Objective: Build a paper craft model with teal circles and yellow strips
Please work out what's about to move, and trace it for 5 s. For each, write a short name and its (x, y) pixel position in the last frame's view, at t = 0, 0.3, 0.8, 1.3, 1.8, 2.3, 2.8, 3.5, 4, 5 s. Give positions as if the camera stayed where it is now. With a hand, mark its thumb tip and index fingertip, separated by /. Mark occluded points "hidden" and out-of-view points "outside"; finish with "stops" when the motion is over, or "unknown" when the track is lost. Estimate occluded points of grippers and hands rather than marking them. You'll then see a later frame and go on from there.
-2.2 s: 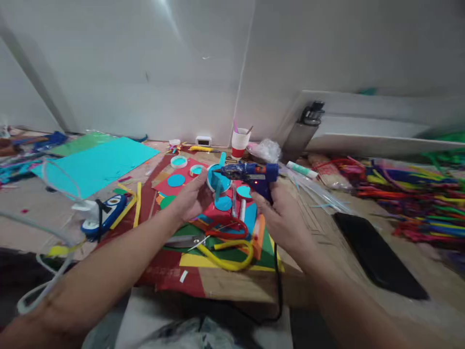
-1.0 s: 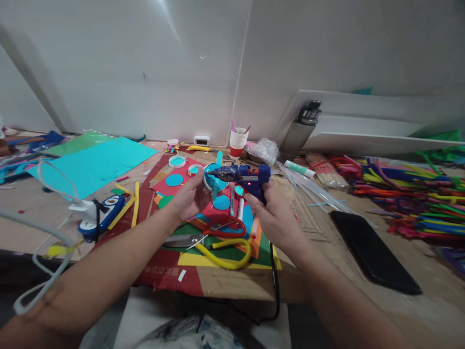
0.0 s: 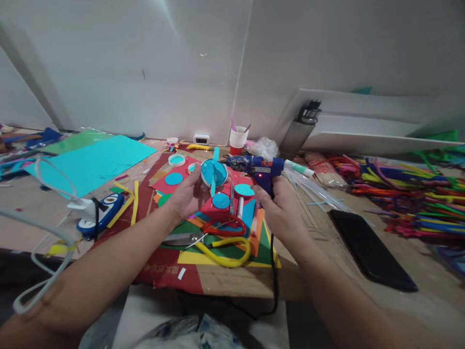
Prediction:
blue hot glue gun: (262, 171) (262, 172) (255, 175) (273, 170) (292, 181) (292, 185) (292, 190) stops
paper cup base with teal strip: (214, 174) (211, 170) (208, 165) (211, 172) (213, 170) (211, 171) (217, 173) (223, 181) stops
teal circle cap: (244, 190) (244, 190) (244, 190) (244, 190) (244, 190) (244, 190) (247, 168) (230, 181) (230, 180) (223, 178)
left hand: (201, 161)/(214, 169) (199, 159)/(214, 160) (195, 157)/(203, 157) (200, 163)/(215, 164) (200, 161)/(216, 160) (198, 161)/(210, 164) (206, 167)/(209, 172) (219, 177)/(224, 172) stops
right hand: (255, 184)/(252, 172) (255, 185)/(253, 172) (250, 188)/(248, 173) (268, 179)/(272, 179) (290, 181)/(290, 183) (251, 182)/(254, 180) (241, 175)/(250, 160) (222, 191)/(226, 165) (221, 190)/(226, 166) (242, 172)/(236, 172)

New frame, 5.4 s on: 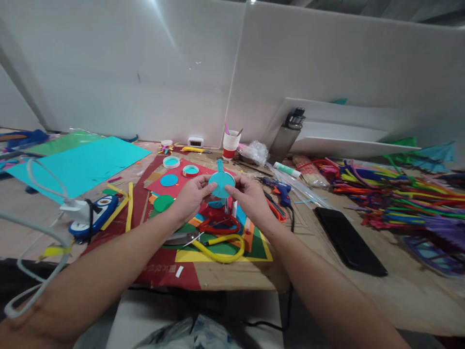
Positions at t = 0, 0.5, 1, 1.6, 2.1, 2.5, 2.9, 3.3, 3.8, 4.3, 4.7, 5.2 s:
paper cup base with teal strip: (221, 187) (222, 190) (212, 178) (162, 150) (192, 198) stops
teal circle cap: (222, 183) (222, 187) (206, 176) (157, 149) (192, 194) stops
yellow paper strip: (115, 212) (115, 212) (115, 212) (115, 212) (115, 212) (115, 212) (115, 212) (115, 212) (115, 212) (110, 220) (182, 118) (207, 185)
left hand: (220, 183)/(220, 181) (223, 185)/(224, 184) (204, 170)/(219, 171) (153, 141)/(161, 144) (200, 187)/(194, 189) (191, 171)/(189, 174) (232, 228)/(227, 232) (240, 258)/(239, 258) (243, 279)/(236, 274) (239, 270)/(234, 269) (237, 228)/(229, 233) (215, 174)/(218, 179)
right hand: (225, 186)/(228, 186) (226, 185)/(229, 191) (216, 204)/(222, 165) (227, 193)/(228, 207) (223, 197)/(227, 203) (236, 184)/(235, 184) (223, 176)/(222, 175) (155, 207)/(147, 207) (129, 208)/(124, 206) (126, 205)/(124, 210) (183, 134)/(186, 133) (214, 200)/(215, 201)

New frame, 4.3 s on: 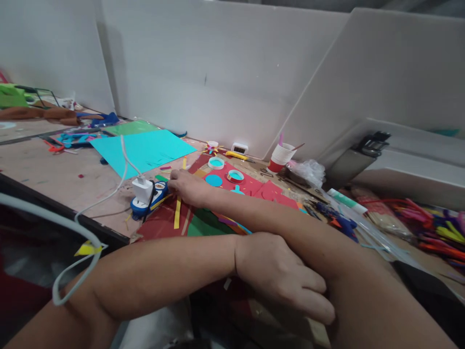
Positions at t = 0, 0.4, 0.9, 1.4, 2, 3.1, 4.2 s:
yellow paper strip: (161, 200) (270, 112) (282, 191) (303, 183) (279, 194) (286, 192) (291, 224)
left hand: (315, 306)/(293, 299) (328, 253)/(304, 255) (286, 180)/(282, 187) (281, 187)/(286, 192) (277, 189)/(291, 188) (291, 189)/(296, 194) (296, 209)/(292, 218)
right hand: (176, 190)/(173, 194) (259, 131)/(260, 131) (282, 209)/(281, 211) (296, 196)/(292, 199) (278, 204)/(280, 212) (280, 204)/(280, 212) (292, 199)/(292, 201)

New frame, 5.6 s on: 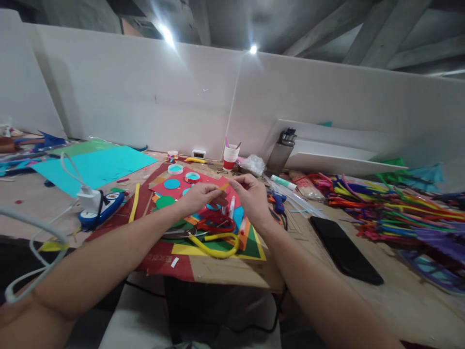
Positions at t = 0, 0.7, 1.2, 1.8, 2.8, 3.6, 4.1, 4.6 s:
yellow paper strip: (224, 187) (204, 177) (212, 181) (210, 182) (209, 184) (210, 184) (211, 187) (208, 183)
left hand: (227, 191)/(226, 198) (209, 174)/(204, 178) (204, 168)/(203, 169) (212, 176)/(215, 178) (200, 171)/(207, 172) (208, 171)/(212, 175) stops
right hand: (231, 179)/(230, 182) (229, 185)/(229, 189) (221, 193)/(222, 198) (219, 194)/(220, 200) (220, 196)/(221, 201) (219, 196)/(221, 201) (217, 197)/(218, 201) (216, 194)/(218, 199)

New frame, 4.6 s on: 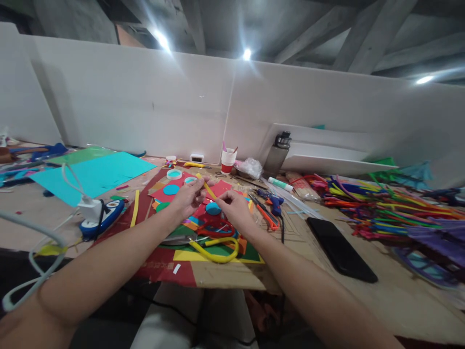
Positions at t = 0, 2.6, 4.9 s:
yellow paper strip: (208, 188) (205, 188) (200, 179)
right hand: (216, 199)/(218, 204) (342, 245)/(342, 246) (319, 236)/(350, 242)

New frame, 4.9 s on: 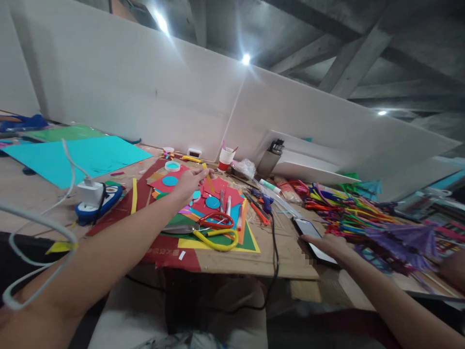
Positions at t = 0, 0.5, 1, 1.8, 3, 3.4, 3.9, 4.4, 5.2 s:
yellow paper strip: (206, 173) (205, 174) (199, 167) (189, 155) (203, 172) (203, 169) (204, 171) (205, 175) (205, 178)
scissors with red and yellow handles: (202, 231) (202, 231) (202, 231) (208, 217) (235, 193) (235, 195) (235, 196) stops
left hand: (210, 170)/(213, 174) (206, 168)/(210, 171) (202, 164)/(208, 167) (191, 151)/(194, 154) (208, 168)/(208, 173) (206, 167)/(208, 171) (208, 170)/(209, 175) (210, 176)/(208, 181) (211, 177)/(208, 182)

